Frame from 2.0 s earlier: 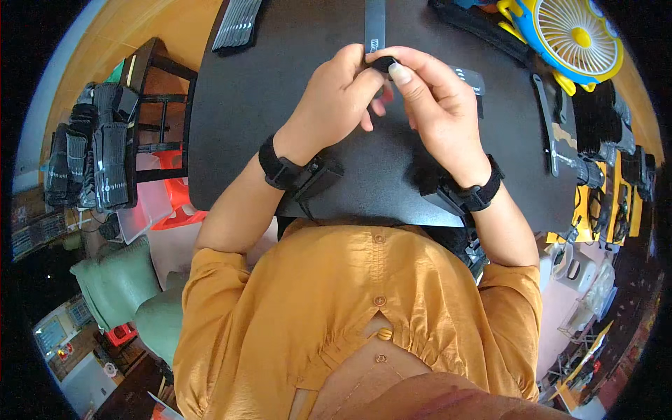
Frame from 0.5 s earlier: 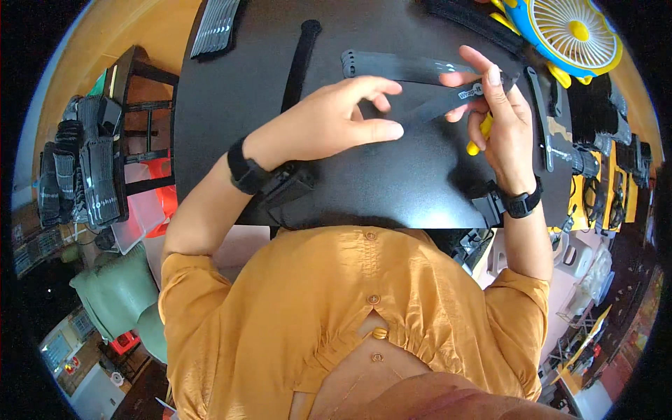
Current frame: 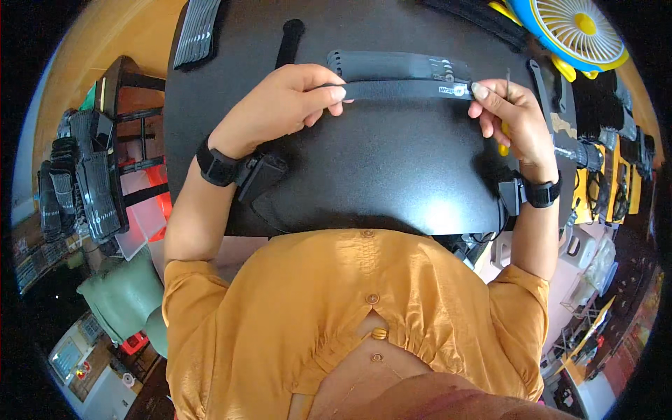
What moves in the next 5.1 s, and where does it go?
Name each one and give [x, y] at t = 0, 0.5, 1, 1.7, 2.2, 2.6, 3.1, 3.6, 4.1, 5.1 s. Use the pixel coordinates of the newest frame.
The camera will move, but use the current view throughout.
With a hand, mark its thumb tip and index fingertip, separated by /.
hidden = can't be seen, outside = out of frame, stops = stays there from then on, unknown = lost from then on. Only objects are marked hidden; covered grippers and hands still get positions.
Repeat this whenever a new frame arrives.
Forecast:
yellow-handled screwdriver: [506, 118] [508, 106] [503, 107] [523, 104] [443, 121] [413, 96] [394, 66] [367, 84] [371, 82] hidden
stuck-together black hook-and-loop straps: [288, 55] [288, 55] [288, 55] [288, 55] [324, 64] [367, 71] [322, 29] [316, 35] [308, 37] [320, 45]
left hand: [343, 93]/[340, 105] [347, 80]/[327, 85] [342, 80]/[321, 87] [302, 64]/[276, 60] [322, 84]/[309, 59] [365, 85]/[361, 70] [338, 59]/[358, 52] [319, 50]/[351, 45] [323, 53]/[349, 49] [349, 66]/[345, 89]
right hand: [476, 87]/[472, 98] [477, 90]/[481, 100] [471, 91]/[478, 102] [497, 79]/[499, 90] [390, 77]/[393, 84] [373, 51]/[383, 66] [387, 73]/[385, 77] [381, 96]/[369, 81] [384, 95]/[375, 80] [368, 83]/[353, 58]

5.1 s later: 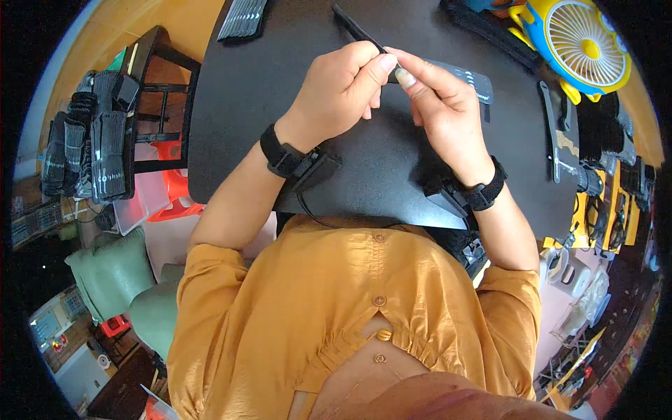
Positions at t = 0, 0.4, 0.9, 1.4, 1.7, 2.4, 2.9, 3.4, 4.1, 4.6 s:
yellow-handled screwdriver: hidden hidden [436, 100] [437, 79] [481, 69] [574, 132] [528, 144] [518, 123] [514, 121] [518, 88]
stuck-together black hook-and-loop straps: [365, 40] [359, 40] [384, 26] [375, 37] [399, 41] [293, 43] stops
black hook-and-loop strap: hidden hidden [403, 40] [393, 54] [442, 18] [473, 143] [442, 123] [429, 96] [427, 94] [425, 90]
left hand: [389, 61]/[381, 81] [389, 59]/[373, 75] [384, 59]/[383, 72] [379, 62]/[377, 77] [346, 85]/[338, 112] [342, 89]/[352, 72] [390, 118]/[387, 129] [377, 80]/[362, 88] [374, 79]/[357, 89] [345, 45]/[322, 45]
right hand: [402, 78]/[391, 56] [405, 76]/[393, 52] [416, 61]/[405, 44] [402, 62]/[398, 58] [482, 11]/[472, 19] [566, 95]/[534, 100] [500, 131]/[491, 114] [489, 113]/[492, 119] [484, 105]/[491, 118] [500, 82]/[507, 77]

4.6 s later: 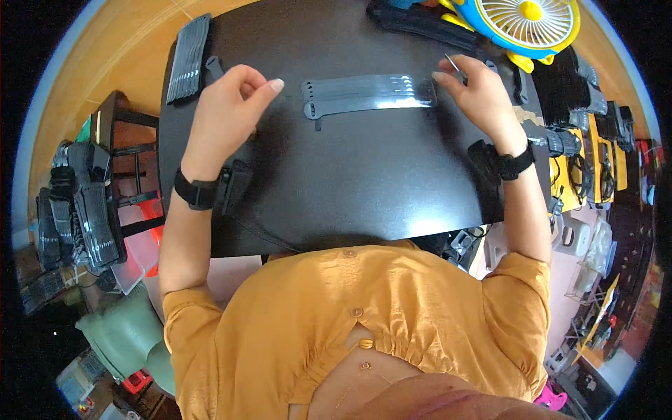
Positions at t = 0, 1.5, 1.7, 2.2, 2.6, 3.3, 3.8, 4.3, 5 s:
yellow-handled screwdriver: [462, 76] [373, 112] [337, 98] [321, 106] [322, 105] hidden hidden hidden [370, 109]
stuck-together black hook-and-loop straps: [218, 73] [316, 59] [265, 66] [264, 72] [270, 78] [267, 84] [266, 89] [278, 88] [310, 77]
left hand: [279, 85]/[259, 88] [330, 122]/[345, 116] [286, 86]/[316, 80] [281, 84]/[311, 82] [281, 84]/[310, 85] [287, 83]/[310, 92] [311, 95]/[300, 109] [289, 99]/[303, 116] [331, 128]/[329, 145]
right hand: [442, 76]/[449, 67] [345, 76]/[345, 77] [334, 105]/[334, 107] [333, 117]/[328, 109] [337, 113]/[331, 106] [335, 113]/[303, 87] [333, 98]/[309, 84] [333, 109]/[304, 90] [337, 86]/[328, 76]

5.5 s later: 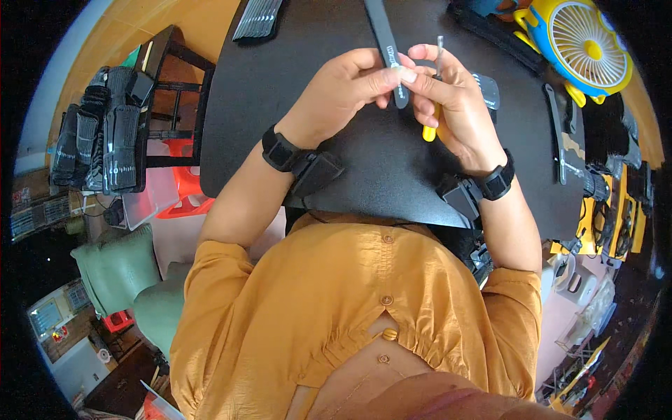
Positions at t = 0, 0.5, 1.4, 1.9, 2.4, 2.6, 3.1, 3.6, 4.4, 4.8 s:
yellow-handled screwdriver: [435, 92] [391, 75] [394, 75] [393, 73] [393, 72] [394, 71] [396, 75] [405, 71] hidden hidden
stuck-together black hook-and-loop straps: [385, 44] [344, 24] [340, 21] [341, 24] [334, 27] [331, 32] [339, 32] [346, 36] [353, 37] [364, 39]
left hand: [392, 72]/[408, 66] [345, 33]/[375, 38] [339, 30]/[370, 35] [338, 33]/[369, 37] [341, 35]/[365, 39] [342, 37]/[364, 42] [347, 38]/[370, 44] [356, 37]/[376, 56] [361, 38]/[383, 61] [389, 56]/[382, 79]
right hand: [413, 69]/[412, 57] [400, 81]/[397, 80] [397, 85]/[400, 81] [400, 85]/[402, 81] [403, 85]/[406, 82] [403, 85]/[401, 73] [401, 89]/[385, 48] [401, 81]/[389, 50] [396, 75]/[385, 55] [396, 73]/[387, 52]

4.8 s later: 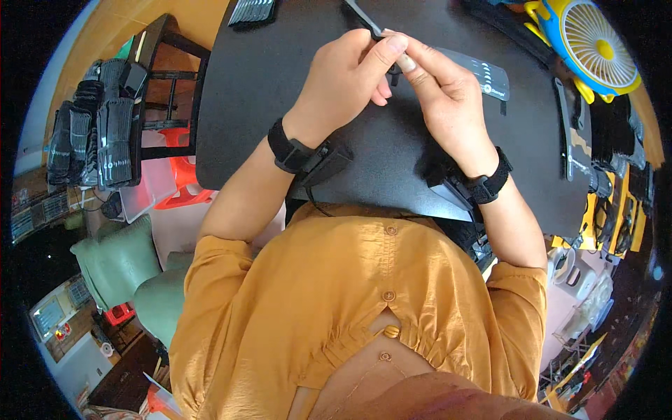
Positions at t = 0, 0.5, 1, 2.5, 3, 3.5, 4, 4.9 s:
yellow-handled screwdriver: hidden hidden hidden [437, 85] [440, 66] [482, 69] [592, 85] [564, 146]
stuck-together black hook-and-loop straps: [369, 22] [373, 18] [374, 17] [361, 42] [380, 32] [401, 60] [365, 61] [310, 48]
black hook-and-loop strap: hidden hidden hidden hidden [396, 50] [443, 28] [562, 31] [478, 113]
left hand: [395, 41]/[387, 65] [389, 43]/[396, 60] [385, 41]/[395, 62] [397, 67]/[391, 98] [381, 78]/[387, 98] [352, 113]/[346, 134] [295, 127]/[290, 143] [414, 112]/[419, 120]
right hand: [403, 59]/[393, 37] [406, 57]/[394, 38] [404, 57]/[390, 34] [418, 49]/[400, 43] [397, 61]/[394, 57] [482, 10]/[474, 20] unknown

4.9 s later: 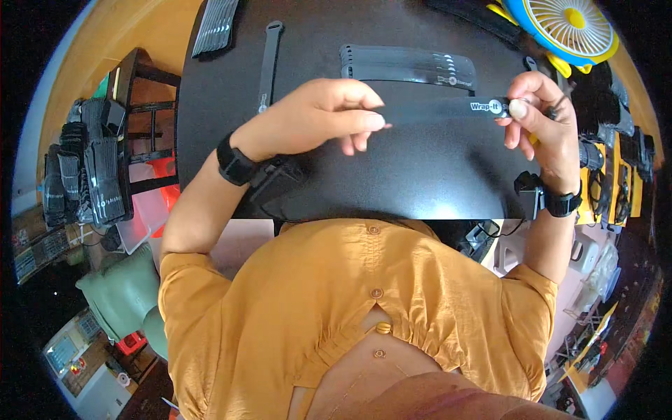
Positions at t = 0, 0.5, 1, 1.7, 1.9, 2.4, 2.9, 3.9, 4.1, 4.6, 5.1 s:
yellow-handled screwdriver: [540, 128] [505, 104] [503, 105] [508, 102] [510, 101] [396, 95] [425, 72] [382, 62] [367, 70] stops
stuck-together black hook-and-loop straps: [270, 67] [270, 67] [270, 67] [270, 67] [270, 67] [321, 64] [395, 48] [327, 26] [322, 30] [318, 38] [317, 38]
black hook-and-loop strap: [443, 108] [413, 86] [411, 86] [409, 79] [409, 79] [409, 79] hidden hidden hidden hidden hidden
left hand: [376, 119]/[384, 124] [355, 83]/[339, 95] [355, 83]/[337, 91] [321, 63]/[302, 66] [276, 77]/[250, 72] [316, 80]/[315, 69] [364, 73]/[386, 94] [337, 50]/[368, 56] [328, 46]/[360, 50] [325, 45]/[357, 51] [324, 45]/[354, 51]
right hand: [517, 101]/[507, 90] [476, 93]/[478, 99] [474, 91]/[479, 100] [484, 81]/[486, 84] [485, 80]/[486, 82] [359, 78]/[357, 79] [409, 38]/[405, 48] [384, 63]/[380, 71] [376, 79]/[373, 77] stops

